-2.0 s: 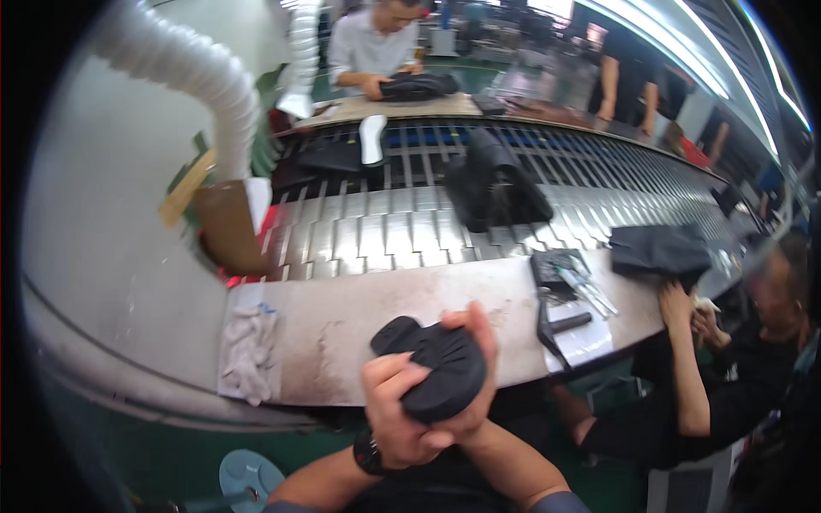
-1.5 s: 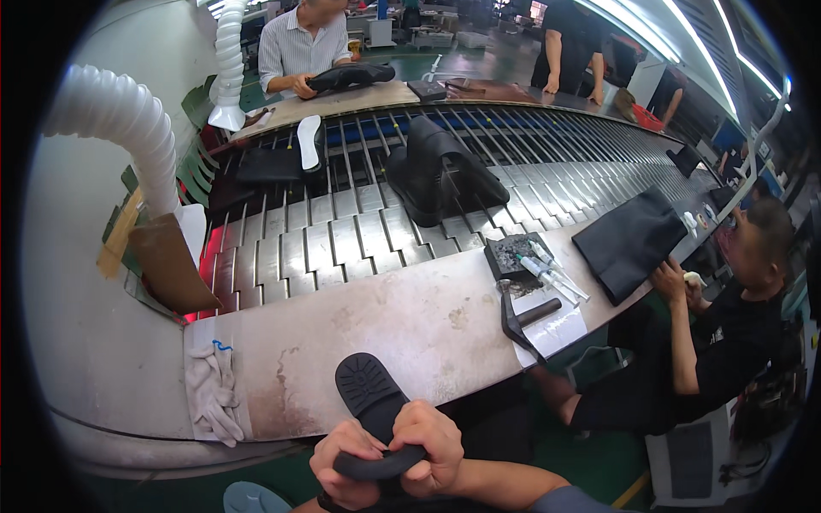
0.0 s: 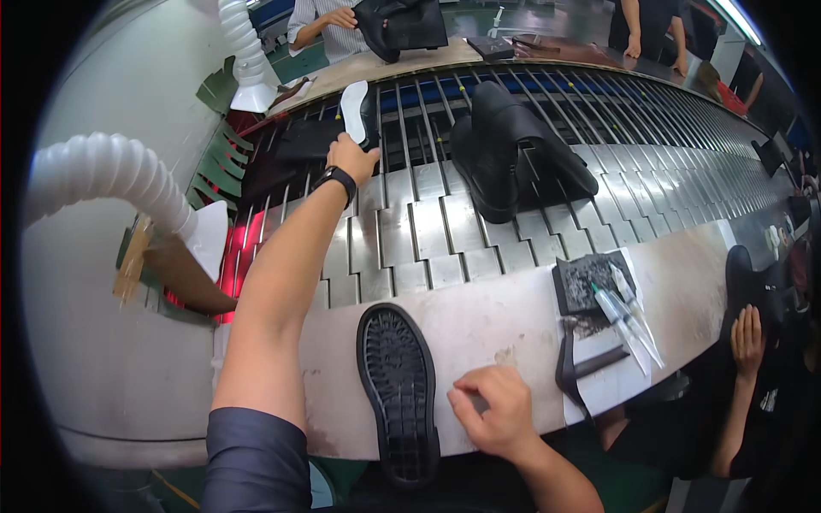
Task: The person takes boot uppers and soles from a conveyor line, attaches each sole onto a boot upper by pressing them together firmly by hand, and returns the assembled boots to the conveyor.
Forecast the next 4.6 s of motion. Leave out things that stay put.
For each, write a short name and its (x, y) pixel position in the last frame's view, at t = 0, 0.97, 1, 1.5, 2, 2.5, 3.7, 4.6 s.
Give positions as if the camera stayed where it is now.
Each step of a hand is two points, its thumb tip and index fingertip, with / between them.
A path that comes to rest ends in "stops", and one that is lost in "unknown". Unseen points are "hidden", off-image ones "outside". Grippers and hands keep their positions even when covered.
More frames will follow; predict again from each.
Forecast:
black rubber sole: (399, 391) (399, 391) (399, 391) (399, 391) (399, 391) (399, 391) (408, 386) (368, 476)
black leather boot upper with zipper: (327, 136) (323, 143) (303, 183) outside outside outside (489, 506) (515, 505)
left hand: (378, 148)/(347, 136) (218, 306)/(198, 217) (214, 410)/(190, 290) (425, 499)/(408, 446) outside/(435, 481) outside (377, 316)/(356, 281) (323, 461)/(366, 417)
right hand: (453, 387)/(463, 382) (434, 439)/(442, 406) (428, 463)/(437, 416) outside/(517, 478) (555, 495)/(521, 481) (503, 494)/(497, 475) (519, 489)/(498, 450) (567, 452)/(495, 454)

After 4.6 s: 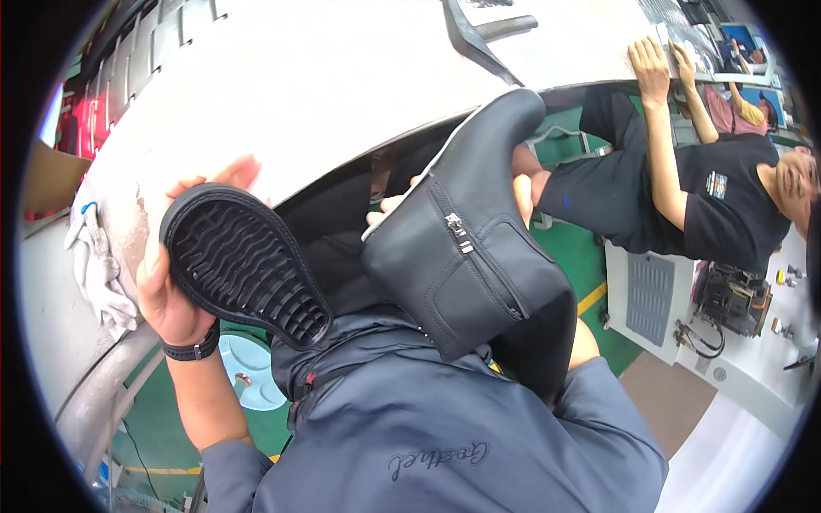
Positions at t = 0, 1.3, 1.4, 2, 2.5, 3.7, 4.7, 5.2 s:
black rubber sole: (244, 267) (213, 228) (210, 232) (223, 244) (238, 232) (228, 207) (265, 170) (272, 172)
black leather boot upper with zipper: (464, 244) (352, 292) (347, 296) (344, 304) (345, 311) (354, 296) (358, 287) (358, 282)
left hand: (157, 246)/(206, 161) (181, 402)/(214, 111) (202, 410)/(218, 118) (277, 386)/(246, 151) (280, 367)/(260, 142) (293, 307)/(284, 110) (269, 219)/(276, 151) (291, 234)/(272, 148)
right hand: (502, 167)/(406, 179) (348, 354)/(308, 240) (343, 354)/(305, 241) (337, 354)/(306, 246) (335, 347)/(306, 244) (335, 323)/(311, 230) (350, 306)/(327, 226) (352, 299)/(329, 226)

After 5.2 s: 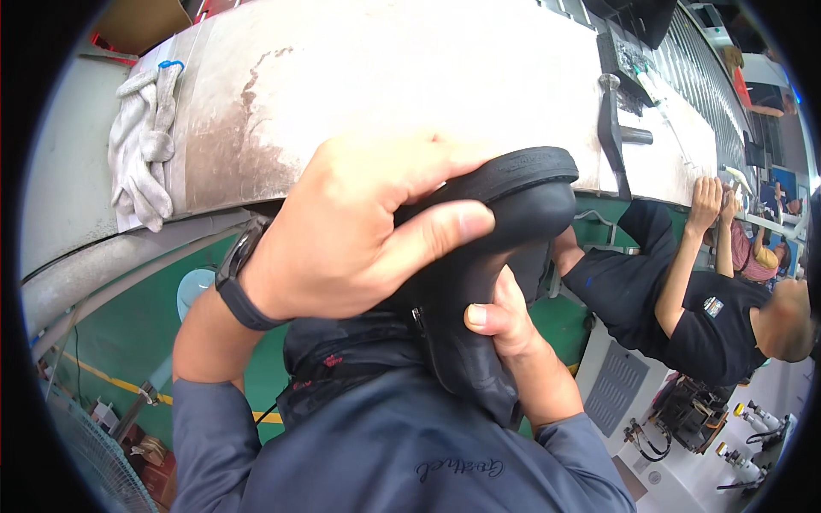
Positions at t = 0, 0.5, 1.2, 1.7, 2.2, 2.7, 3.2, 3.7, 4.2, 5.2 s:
black rubber sole: (500, 178) (561, 170) (519, 197) (513, 204) (527, 194) (544, 198) (634, 51) (622, 12) outside (665, 21)
black leather boot upper with zipper: (459, 295) (458, 320) (493, 311) (485, 320) (490, 321) (462, 355) (616, 226) (529, 23) (550, 18) (568, 30)
left hand: (474, 238)/(500, 155) (509, 250)/(556, 131) (471, 240)/(500, 161) (462, 239)/(497, 175) (480, 265)/(505, 177) (518, 276)/(542, 108) unknown
right hand: (467, 311)/(435, 230) (462, 324)/(422, 242) (540, 302)/(422, 259) (535, 305)/(421, 264) (520, 305)/(429, 251) (487, 355)/(417, 267) (498, 325)/(569, 154) (427, 135)/(579, 67) unknown

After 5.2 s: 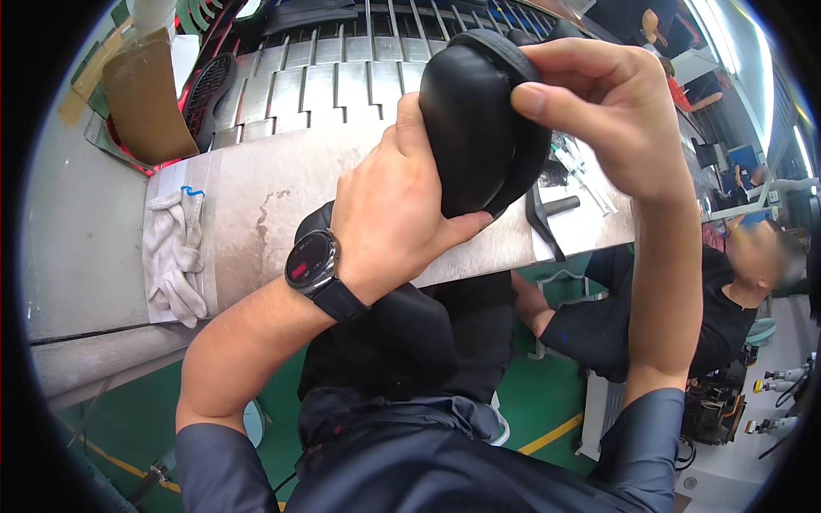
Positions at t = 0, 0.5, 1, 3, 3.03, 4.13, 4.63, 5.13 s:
black rubber sole: (529, 135) (518, 139) (497, 106) (443, 123) (446, 121) (457, 109) (464, 117) (494, 102)
black leather boot upper with zipper: (462, 173) (456, 173) (439, 173) (386, 216) (387, 216) (407, 154) (418, 151) (438, 160)
left hand: (466, 207)/(413, 88) (468, 201)/(405, 93) (465, 193)/(397, 96) (439, 161)/(415, 84) (436, 164)/(411, 84) (446, 184)/(388, 87) (443, 184)/(383, 93) (455, 200)/(398, 90)
right hand: (519, 93)/(509, 62) (490, 93)/(493, 51) (479, 117)/(482, 47) (442, 139)/(446, 99) (442, 138)/(448, 100) (429, 19)/(441, 82) (408, 35)/(470, 68) outside/(487, 71)

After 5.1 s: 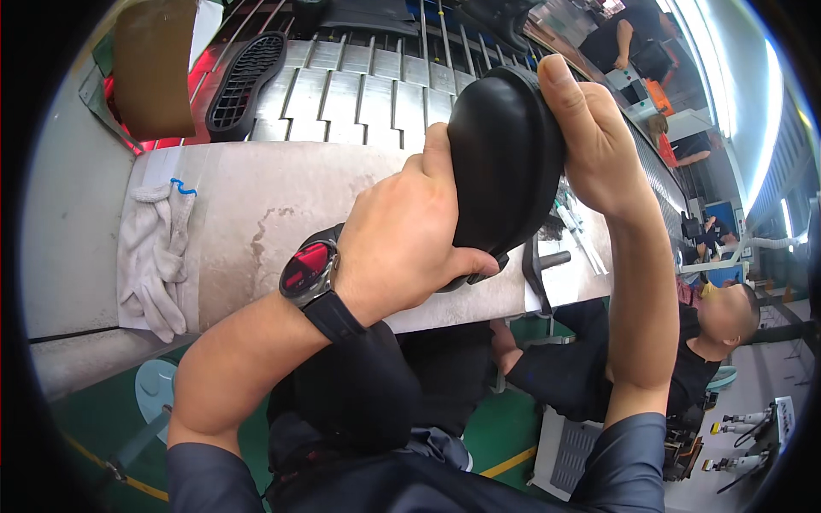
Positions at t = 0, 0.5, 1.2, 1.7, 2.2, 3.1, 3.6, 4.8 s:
black rubber sole: (545, 173) (521, 215) (501, 203) (526, 242) (513, 270) (510, 260) (518, 259) (521, 232)
black leather boot upper with zipper: (477, 218) (471, 213) (417, 310) (433, 249) (448, 262) (410, 254) (426, 261) (427, 259)
left hand: (475, 255)/(442, 129) (468, 248)/(426, 129) (348, 279)/(352, 210) (521, 213)/(476, 134) (555, 242)/(505, 173) (529, 254)/(504, 164) (528, 223)/(473, 143) (449, 185)/(443, 78)
right hand: (551, 55)/(545, 138) (495, 87)/(504, 100) (562, 334)/(609, 251) (600, 174)/(555, 129) (601, 153)/(585, 118) (507, 255)/(483, 245) (626, 176)/(599, 160) (588, 140)/(552, 118)

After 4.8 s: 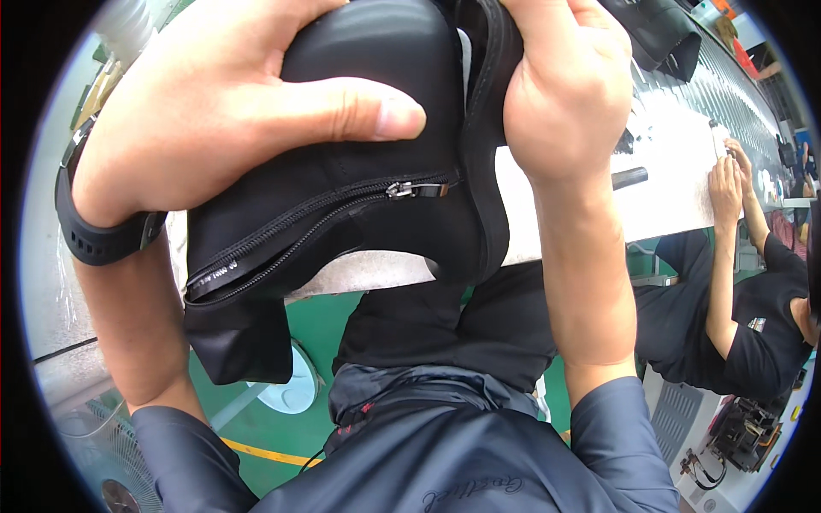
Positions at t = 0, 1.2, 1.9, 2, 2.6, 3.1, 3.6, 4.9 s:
black rubber sole: (485, 135) (510, 104) (519, 102) (519, 98) (601, 84) (673, 250) (631, 255) (577, 357)
black leather boot upper with zipper: (340, 199) (389, 249) (366, 176) (361, 163) (480, 134) (611, 321) (570, 321) (471, 371)
left hand: (347, 109)/(322, 9) (413, 204)/(350, 65) (494, 83)/(376, 39) (508, 74)/(364, 45) (423, 208)/(397, 27) (500, 361)/(528, 224) (520, 425)/(562, 335) (445, 430)/(474, 413)
right hand: outside outside outside outside (685, 44)/outside (731, 341)/(706, 173) (614, 343)/(714, 165) (563, 440)/(596, 323)

